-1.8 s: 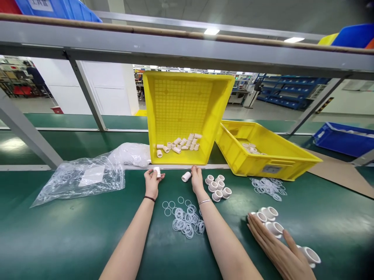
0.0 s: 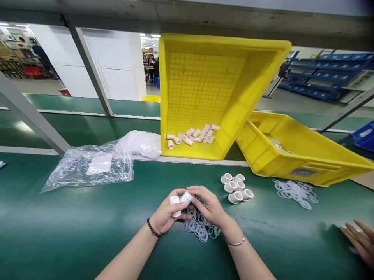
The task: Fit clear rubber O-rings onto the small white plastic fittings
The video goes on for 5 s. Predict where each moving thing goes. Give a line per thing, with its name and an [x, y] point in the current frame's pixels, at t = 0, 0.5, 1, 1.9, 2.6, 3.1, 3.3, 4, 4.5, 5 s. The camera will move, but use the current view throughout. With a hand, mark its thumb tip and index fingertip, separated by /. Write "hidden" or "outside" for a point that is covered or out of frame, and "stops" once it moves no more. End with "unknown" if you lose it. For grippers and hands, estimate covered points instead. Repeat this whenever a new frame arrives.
small white plastic fitting: [186, 199] [181, 192] [185, 196] [186, 204] [189, 206] [191, 204] [186, 198] stops
small white plastic fitting: [175, 205] [171, 200] [175, 199] [180, 207] [184, 211] [183, 211] [176, 205] stops
left hand: [186, 203]/[185, 192] [183, 198]/[180, 187] [187, 201]/[184, 192] [192, 209]/[191, 204] [192, 213]/[195, 202] [192, 211]/[195, 201] [188, 203]/[187, 195] [186, 201]/[185, 195] stops
right hand: [194, 200]/[188, 194] [194, 197]/[193, 195] [194, 198]/[194, 198] [191, 201]/[188, 198] [193, 196]/[188, 196] [195, 194]/[190, 191] [193, 201]/[188, 197] [191, 205]/[189, 203] [191, 203]/[188, 200] [191, 203]/[189, 200]

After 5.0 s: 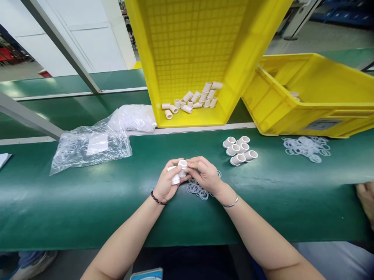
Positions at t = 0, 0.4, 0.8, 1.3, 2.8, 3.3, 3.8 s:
small white plastic fitting: [182, 166] [182, 165] [182, 165] [182, 164] [218, 149] stops
small white plastic fitting: [174, 175] [174, 175] [174, 175] [175, 175] [187, 171] [186, 172] [184, 175]
left hand: [182, 167]/[180, 162] [182, 166]/[180, 162] [182, 166]/[180, 162] [182, 166]/[180, 161] [192, 174]/[184, 168] [188, 170]/[190, 168] [192, 173]/[189, 172]
right hand: [189, 170]/[186, 167] [188, 169]/[186, 167] [188, 169]/[187, 168] [188, 169]/[188, 168] [199, 170]/[195, 164] [197, 164]/[198, 165] [188, 167]/[189, 168]

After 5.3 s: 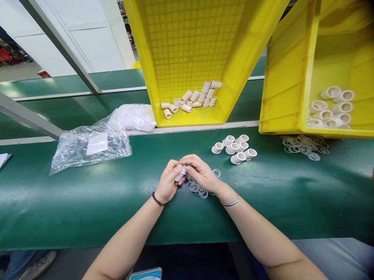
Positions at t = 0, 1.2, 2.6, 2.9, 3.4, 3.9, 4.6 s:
small white plastic fitting: [181, 173] [180, 172] [180, 165] [202, 149] [205, 148] [213, 142] [218, 139]
clear rubber O-ring: [183, 171] [182, 169] [180, 164] hidden hidden hidden hidden
left hand: [182, 165]/[181, 169] [180, 163]/[183, 168] [176, 161]/[179, 161] [176, 163]/[173, 156] [173, 161]/[170, 157] [184, 168]/[183, 166] [183, 169]/[184, 169]
right hand: [188, 168]/[180, 164] [184, 173]/[187, 174] [183, 174]/[181, 168] [202, 154]/[200, 147] [191, 161]/[189, 150] [197, 158]/[193, 153] [205, 152]/[204, 148]

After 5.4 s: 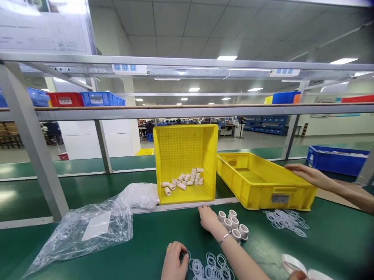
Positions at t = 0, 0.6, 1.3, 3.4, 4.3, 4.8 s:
left hand: [185, 254]/[186, 256] [184, 258]/[187, 258] [187, 261]/[189, 258] [193, 260]/[189, 256] [189, 257]/[191, 258] [177, 245]/[176, 239]
right hand: [206, 215]/[201, 212] [193, 224]/[189, 215] [186, 237]/[182, 238] [187, 246]/[186, 240] [197, 229]/[195, 225] [184, 265]/[180, 249]

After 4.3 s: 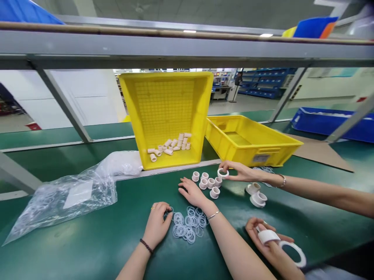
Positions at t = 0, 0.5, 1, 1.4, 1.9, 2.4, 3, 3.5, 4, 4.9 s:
small white plastic fitting: [153, 158] [153, 158] [153, 158] [152, 157] [152, 178] [165, 204] [166, 208] [165, 210] [167, 210] [168, 210]
clear rubber O-ring: hidden hidden hidden hidden [170, 215] [177, 204] [172, 203] stops
left hand: [170, 213]/[172, 214] [160, 205]/[159, 200] [161, 186]/[162, 179] [159, 167]/[158, 159] [151, 180]/[147, 178] [162, 199]/[163, 196] [173, 206]/[170, 203] stops
right hand: [180, 189]/[178, 186] [166, 219]/[162, 207] [166, 219]/[165, 217] [168, 220]/[166, 216] [168, 214]/[168, 214] [175, 201]/[176, 199] [173, 206]/[173, 205] [172, 206]/[173, 206] [172, 207]/[175, 206] [175, 205]/[176, 202]

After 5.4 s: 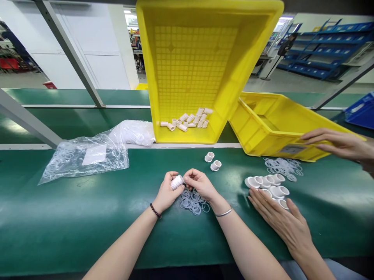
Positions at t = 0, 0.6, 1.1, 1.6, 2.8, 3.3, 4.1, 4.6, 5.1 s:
small white plastic fitting: [177, 182] [180, 188] [183, 189] [175, 182] [176, 181] [177, 181] [200, 165] [207, 167] [208, 166]
left hand: [184, 185]/[178, 175] [185, 190]/[183, 188] [187, 193]/[186, 183] [178, 178]/[179, 178] [179, 178]/[179, 178] [177, 177]/[178, 177] [172, 174]/[166, 166] [172, 177]/[174, 176] [176, 180]/[178, 179]
right hand: [185, 178]/[185, 178] [182, 179]/[183, 178] [196, 179]/[194, 180] [202, 190]/[195, 181] [179, 183]/[181, 182] [181, 181]/[183, 183] [201, 168]/[203, 161] [203, 167]/[204, 159] [179, 187]/[178, 183]

